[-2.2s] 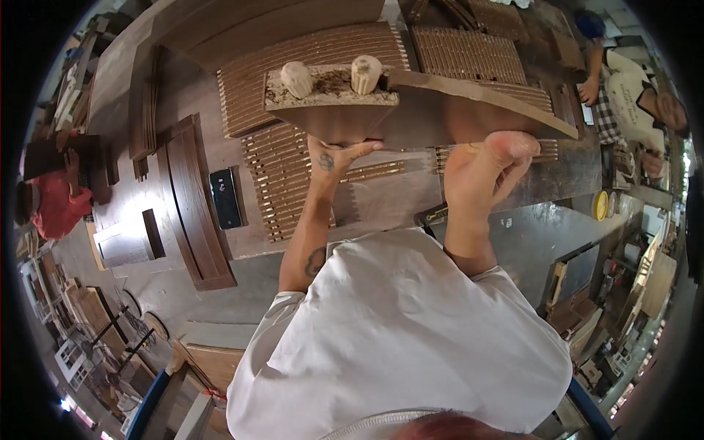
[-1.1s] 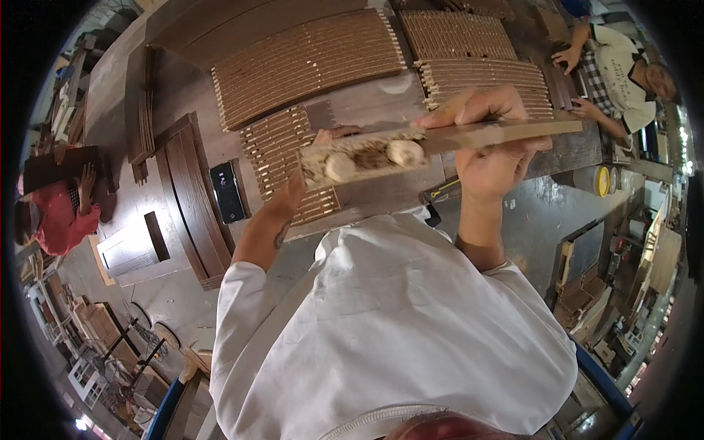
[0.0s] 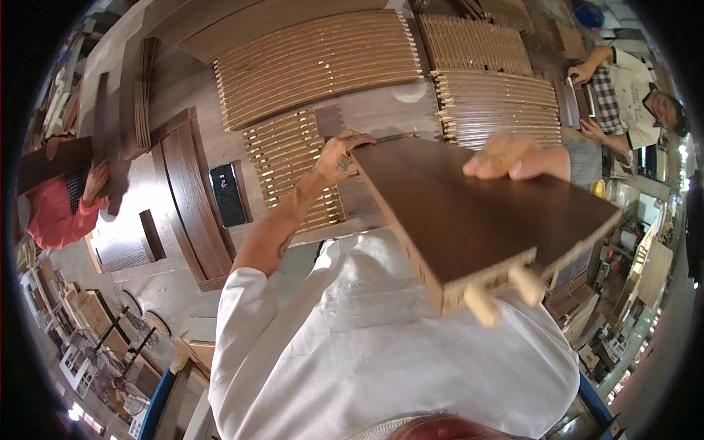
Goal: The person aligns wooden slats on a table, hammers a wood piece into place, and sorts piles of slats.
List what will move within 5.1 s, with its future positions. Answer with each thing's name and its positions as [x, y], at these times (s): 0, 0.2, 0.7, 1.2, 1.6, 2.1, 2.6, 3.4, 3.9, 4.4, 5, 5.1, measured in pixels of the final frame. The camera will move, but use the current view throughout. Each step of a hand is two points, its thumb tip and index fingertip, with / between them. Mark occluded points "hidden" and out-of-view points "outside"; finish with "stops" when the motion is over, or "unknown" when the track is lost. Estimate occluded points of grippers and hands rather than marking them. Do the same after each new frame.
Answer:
L-shaped wooden frame piece with dowels: [412, 214] [383, 138] [417, 132] [413, 164] [408, 144] [397, 162] [400, 137] [398, 144] [405, 135] [419, 133] [430, 120] [395, 116]
dark brown wooden panel: [500, 203] [539, 130] [472, 128] [495, 173] [493, 171] [483, 180] [482, 162] [468, 121] [483, 165] [460, 183] [495, 114] [465, 110]
hammer with yellow and black handle: [468, 223] [468, 223] [468, 223] [468, 188] [498, 194] [480, 180] [508, 204] [492, 173] stops
left hand: [364, 160]/[374, 140] [362, 157]/[366, 141] [501, 122]/[467, 59] [494, 165]/[466, 131] [484, 161]/[453, 131] [501, 173]/[476, 136] [464, 131]/[447, 119] [435, 116]/[415, 53] [476, 148]/[455, 104] [495, 162]/[467, 88] [503, 152]/[471, 90] [476, 142]/[446, 95]
right hand: [539, 190]/[516, 173] [538, 132]/[514, 123] [517, 106]/[484, 93] [475, 173]/[495, 180] [511, 174]/[507, 172] [498, 178]/[495, 179] [537, 183]/[536, 182] [460, 143]/[483, 133] [590, 211]/[648, 200] [514, 156]/[559, 124] [413, 136]/[424, 98] [416, 134]/[428, 99]

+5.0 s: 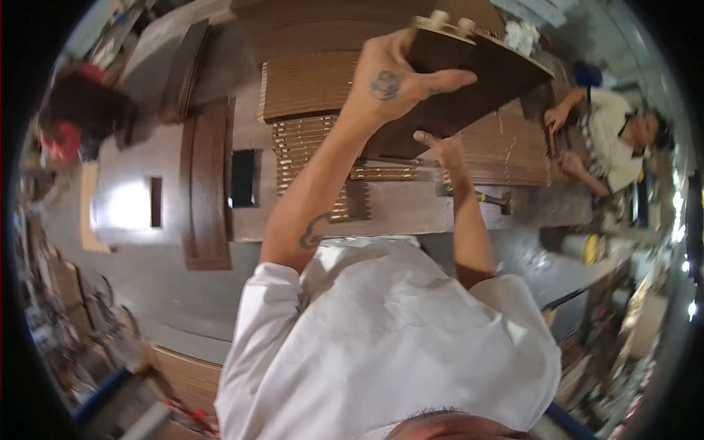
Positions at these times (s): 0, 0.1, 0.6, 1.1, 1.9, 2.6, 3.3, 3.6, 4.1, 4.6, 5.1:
L-shaped wooden frame piece with dowels: [424, 71] [402, 67] [402, 84] [409, 76] [392, 73] [401, 74] [408, 66] [409, 68] [413, 58] [399, 64] [405, 70]
dark brown wooden panel: [473, 99] [452, 100] [491, 124] [395, 68] [395, 78] [436, 96] [463, 108] [454, 99] [421, 100] [409, 95] [405, 109]
left hand: [469, 83]/[447, 58] [452, 81]/[433, 62] [437, 90]/[420, 80] [435, 82]/[412, 59] [426, 83]/[402, 43] [442, 86]/[427, 75] [446, 80]/[434, 66] [448, 80]/[437, 55] [438, 70]/[422, 62] [414, 67]/[394, 50] [423, 71]/[387, 66]
right hand: [413, 135]/[423, 110] [416, 134]/[426, 111] [454, 138]/[461, 124] [399, 138]/[405, 127] [397, 143]/[398, 123] [402, 161]/[404, 154] [408, 157]/[412, 150] [406, 155]/[409, 146] [401, 155]/[403, 148] stops

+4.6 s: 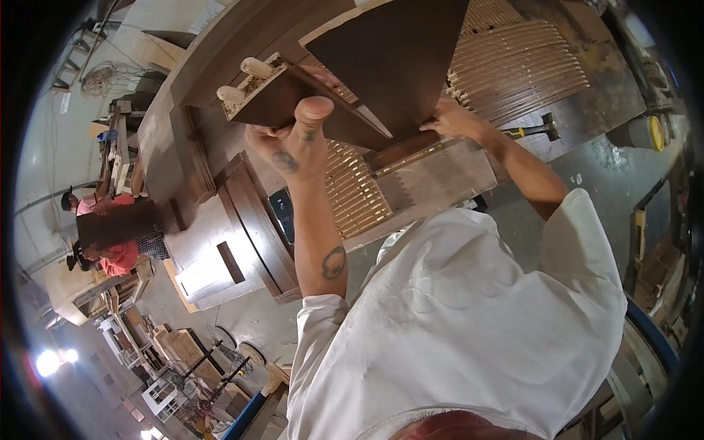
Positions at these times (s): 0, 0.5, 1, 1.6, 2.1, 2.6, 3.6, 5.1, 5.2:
L-shaped wooden frame piece with dowels: [303, 108] [316, 106] [319, 111] [336, 116] [332, 134] [338, 132] [305, 105] [289, 92] [288, 97]
dark brown wooden panel: [396, 60] [401, 76] [409, 68] [389, 88] [389, 99] [388, 85] [372, 83] [326, 50] [329, 56]
hammer with yellow and black handle: [526, 132] [526, 132] [526, 132] [526, 132] [526, 132] [526, 132] [575, 149] [485, 160] [472, 167]
left hand: [317, 102]/[290, 93] [330, 97]/[299, 110] [361, 93]/[338, 84] [376, 113]/[358, 86] [380, 119]/[355, 92] [328, 94]/[258, 54] [327, 76]/[307, 60] [374, 114]/[355, 103] [375, 117]/[358, 108]
right hand: [421, 128]/[420, 120] [419, 131]/[419, 117] [418, 128]/[411, 96] [401, 13]/[400, 35] [380, 31]/[412, 60] [527, 99]/[548, 93] [572, 82]/[562, 92] [471, 101]/[470, 118] [452, 116]/[453, 133]

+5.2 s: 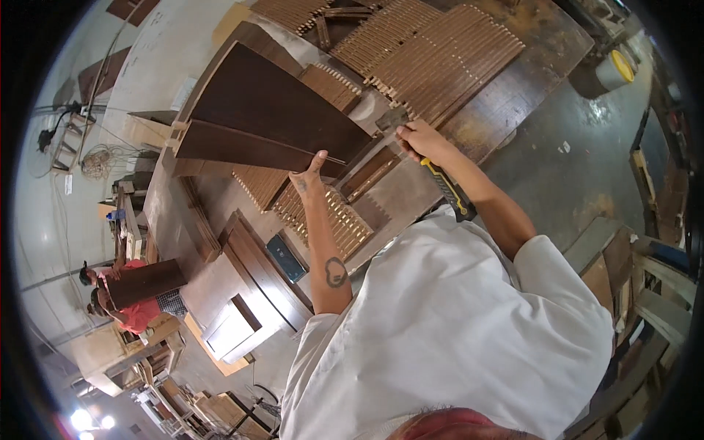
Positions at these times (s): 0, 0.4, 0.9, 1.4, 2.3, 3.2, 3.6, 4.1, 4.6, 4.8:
L-shaped wooden frame piece with dowels: [251, 150] [254, 155] [265, 147] [263, 153] [206, 290] [309, 318] [375, 254] [376, 247] [365, 250] [363, 246]
dark brown wooden panel: [275, 108] [277, 105] [299, 102] [291, 105] [181, 260] [297, 306] [364, 245] [367, 240] [359, 240] [358, 238]
hammer with yellow and black handle: [429, 165] [410, 163] [422, 149] [456, 157] [497, 111] stops
left hand: [326, 147]/[312, 144] [331, 153]/[316, 148] [333, 151]/[321, 151] [327, 154]/[317, 153] [210, 272]/[200, 262] [325, 303]/[311, 282] [398, 228]/[392, 214] [412, 215]/[408, 217] [407, 201]/[392, 197] [409, 200]/[393, 196]
right hand: [397, 125]/[403, 141] [386, 128]/[386, 139] [399, 115]/[398, 127] [444, 112]/[442, 123] [395, 196]/[393, 189] [393, 257]/[385, 235] [453, 190]/[454, 179] [438, 178]/[435, 170] [423, 183]/[422, 170] [427, 181]/[428, 170]

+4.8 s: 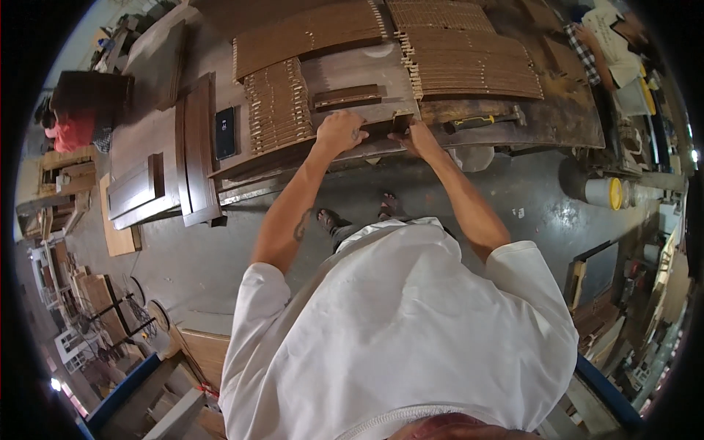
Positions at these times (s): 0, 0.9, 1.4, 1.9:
L-shaped wooden frame piece with dowels: [299, 157] [294, 163] [286, 160] [320, 156]
dark brown wooden panel: [299, 147] [289, 153] [283, 151] [324, 143]
left hand: [365, 136]/[354, 127] [371, 138]/[365, 125] [334, 143]/[333, 131] [336, 145]/[328, 136]
right hand: [389, 136]/[396, 129] [373, 130]/[366, 100] [376, 127]/[372, 119] [474, 116]/[501, 128]

